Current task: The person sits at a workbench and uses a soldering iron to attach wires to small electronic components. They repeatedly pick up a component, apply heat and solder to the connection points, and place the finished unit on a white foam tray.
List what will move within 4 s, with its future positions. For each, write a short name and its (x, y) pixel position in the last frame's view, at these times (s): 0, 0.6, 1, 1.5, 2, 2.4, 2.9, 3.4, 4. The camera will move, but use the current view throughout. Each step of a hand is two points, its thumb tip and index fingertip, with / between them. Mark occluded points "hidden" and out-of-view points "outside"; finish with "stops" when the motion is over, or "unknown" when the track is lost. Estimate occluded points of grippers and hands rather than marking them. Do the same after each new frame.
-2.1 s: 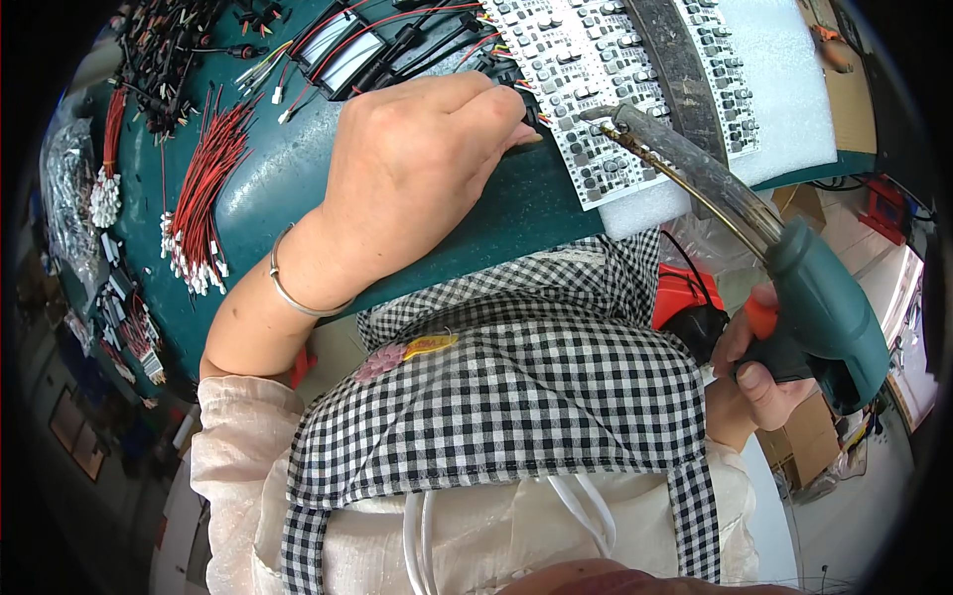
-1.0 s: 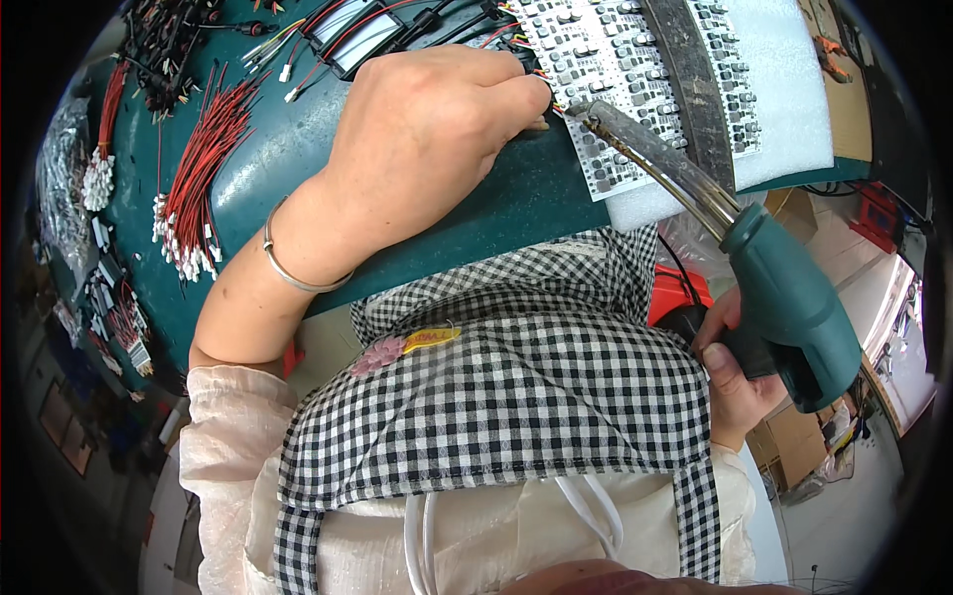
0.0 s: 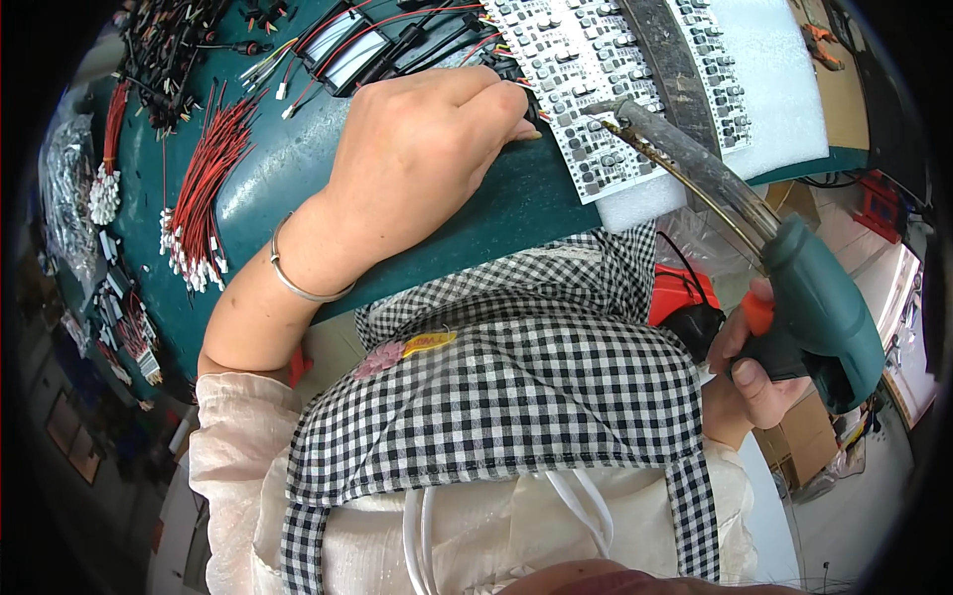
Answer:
black connector cable with colored leads: (530, 110) (533, 111) hidden hidden hidden hidden hidden (497, 98) (464, 137)
left hand: (514, 130)/(509, 108) (512, 130)/(525, 105) (512, 125)/(530, 103) (507, 122)/(531, 103) (503, 123)/(531, 105) (506, 125)/(528, 106) (507, 130)/(523, 107) (460, 143)/(501, 115) (226, 53)/(233, 31)
right hand: (749, 362)/(771, 266) (743, 363)/(768, 264) (733, 367)/(763, 275) (699, 348)/(736, 283) (704, 341)/(738, 274) (742, 357)/(760, 261) (759, 349)/(772, 244) (761, 340)/(770, 238) (782, 298)/(789, 202)

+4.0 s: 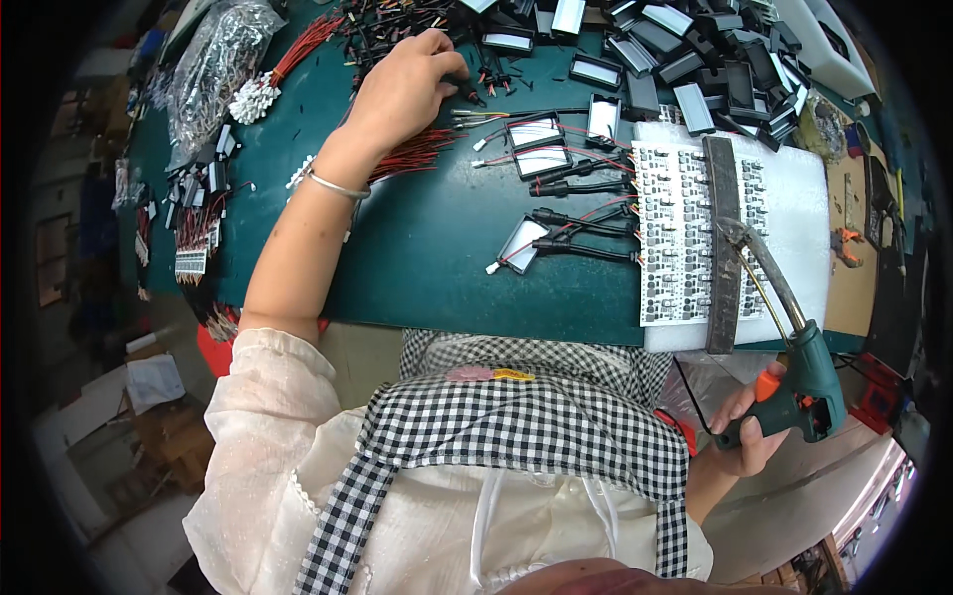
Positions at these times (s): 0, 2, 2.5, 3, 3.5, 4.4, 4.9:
left hand: (443, 78)/(457, 66) (644, 324)/(650, 321) (648, 332)/(650, 334) (641, 332)/(644, 329) (641, 333)/(644, 325) (633, 339)/(652, 311) (633, 335)/(643, 316)
right hand: (751, 421)/(774, 358) (666, 334)/(720, 286) (659, 339)/(719, 286) (654, 341)/(711, 284) (660, 337)/(716, 286) (650, 343)/(711, 287) (657, 333)/(701, 296)

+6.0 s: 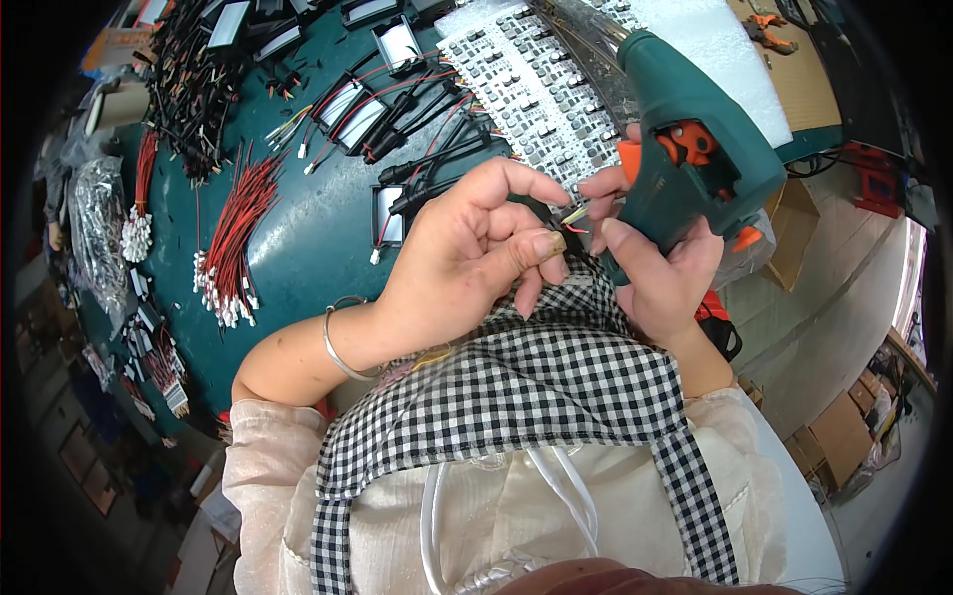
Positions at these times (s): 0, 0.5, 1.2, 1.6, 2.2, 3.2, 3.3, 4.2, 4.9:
black connector cable with colored leads: (548, 223) (555, 232) (515, 194) (511, 180) (515, 177) (520, 179) hidden hidden hidden
left hand: (549, 235)/(560, 207) (556, 246)/(561, 223) (518, 210)/(508, 186) (516, 198)/(484, 195) (510, 201)/(500, 180) (510, 206)/(501, 182) (511, 205)/(502, 180) (504, 191)/(501, 171) (502, 202)/(503, 180)
right hand: (604, 226)/(629, 137) (583, 227)/(603, 196) (676, 263)/(698, 178) (742, 352)/(747, 257) (715, 338)/(727, 278) (728, 317)/(736, 265) (752, 326)/(751, 248) (742, 343)/(748, 258) (715, 342)/(736, 270)

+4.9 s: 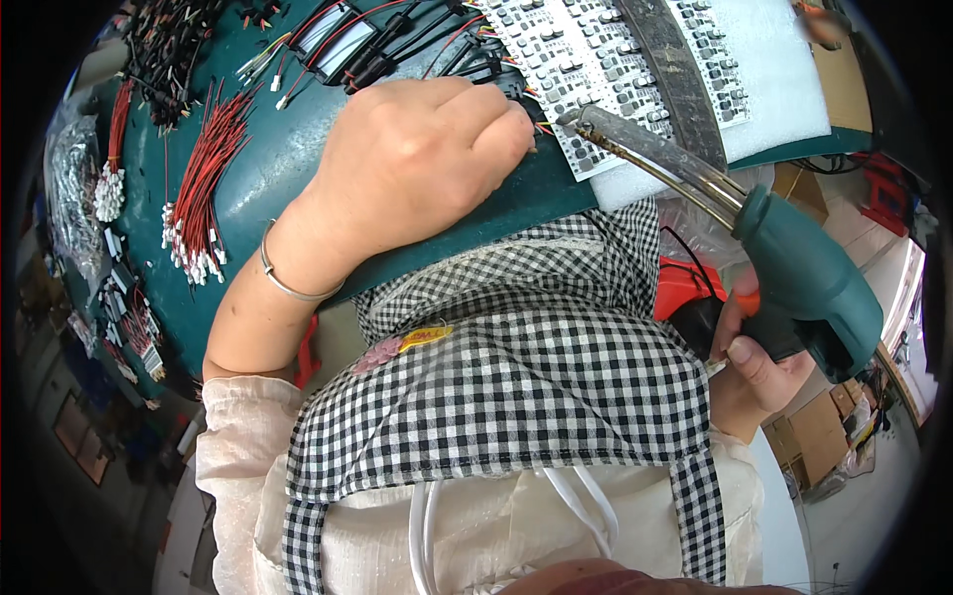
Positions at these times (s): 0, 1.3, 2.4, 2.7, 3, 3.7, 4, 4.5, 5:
black connector cable with colored leads: hidden hidden (504, 125) (512, 127) (518, 130) (522, 132) (521, 133) (515, 127) (506, 142)
left hand: (508, 145)/(513, 118) (525, 146)/(516, 120) (523, 126)/(506, 113) (529, 126)/(518, 109) (529, 128)/(522, 110) (532, 129)/(533, 110) (528, 131)/(532, 110) (522, 136)/(516, 117) (534, 137)/(516, 122)
right hand: (739, 338)/(764, 259) (770, 349)/(784, 252) (753, 353)/(769, 266) (733, 354)/(765, 274) (736, 342)/(760, 277) (730, 348)/(764, 283) (767, 359)/(784, 258) (775, 354)/(790, 257) (751, 372)/(777, 274)

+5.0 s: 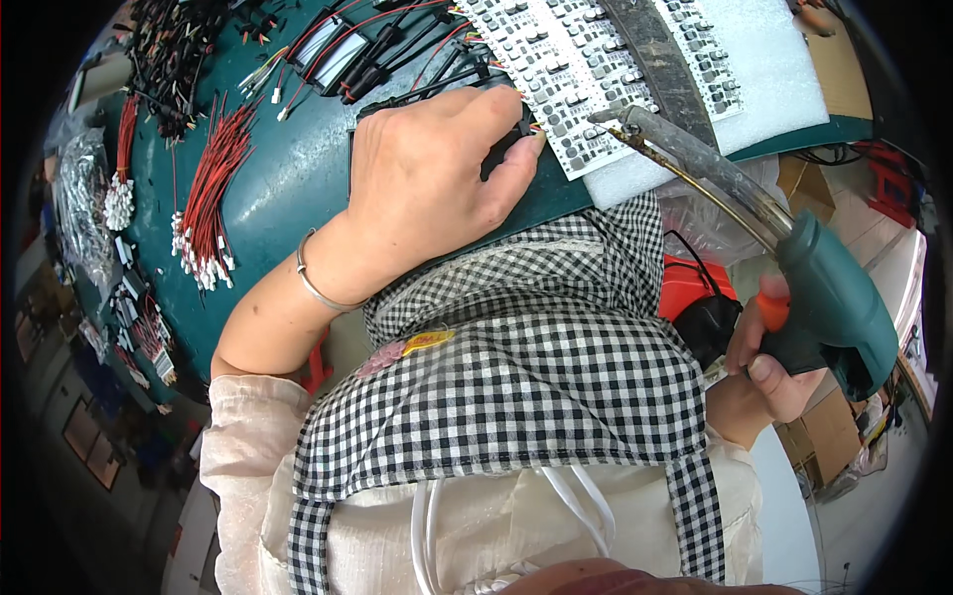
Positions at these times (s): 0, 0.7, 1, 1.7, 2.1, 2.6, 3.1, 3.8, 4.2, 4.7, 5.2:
black connector cable with colored leads: (502, 146) (507, 149) (510, 154) (511, 156) (512, 159) (483, 158) stops
black connector cable with colored leads: hidden hidden hidden hidden hidden hidden hidden (154, 29) (542, 107) (602, 206) (603, 219)
left hand: (526, 140)/(507, 126) (525, 142)/(513, 126) (525, 141)/(514, 127) (530, 140)/(521, 123) (530, 142)/(519, 128) (432, 191)/(441, 170) (276, 32)/(275, 22) (128, 32)/(166, 7) (518, 58)/(556, 67) (604, 189)/(621, 186) (606, 235)/(614, 204)
right hand: (753, 367)/(777, 267) (728, 348)/(753, 277) (716, 348)/(750, 276) (711, 350)/(742, 282) (764, 349)/(777, 245) (777, 338)/(793, 232) (783, 302)/(794, 188) (764, 279)/(772, 175) (730, 227)/(761, 115) (641, 204)/(696, 99) (642, 227)/(705, 117)

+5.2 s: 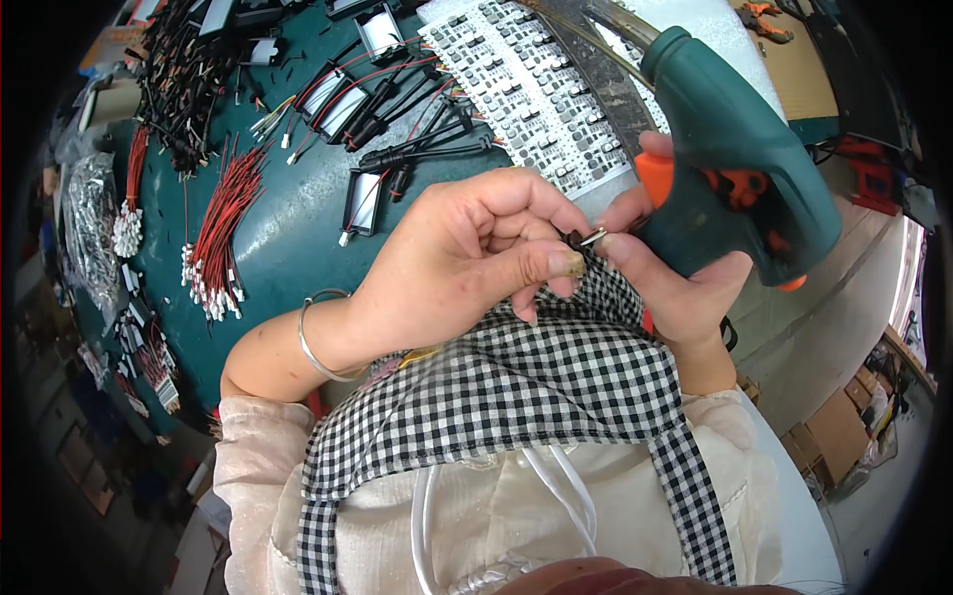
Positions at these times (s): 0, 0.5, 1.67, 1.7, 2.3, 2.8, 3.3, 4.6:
black connector cable with colored leads: (570, 242) (566, 251) (541, 256) (540, 255) (574, 249) (571, 243) (576, 241) (566, 235)
left hand: (572, 255)/(580, 229) (569, 277)/(565, 237) (570, 274)/(556, 243) (571, 274)/(556, 240) (572, 258)/(570, 234) (566, 248)/(573, 231) (570, 242)/(579, 236) (567, 239)/(568, 222)
right hand: (607, 247)/(651, 145) (598, 254)/(634, 151) (584, 254)/(615, 145) (584, 254)/(617, 146) (616, 233)/(638, 133) (603, 248)/(629, 151) (603, 236)/(640, 140) (596, 250)/(625, 156)

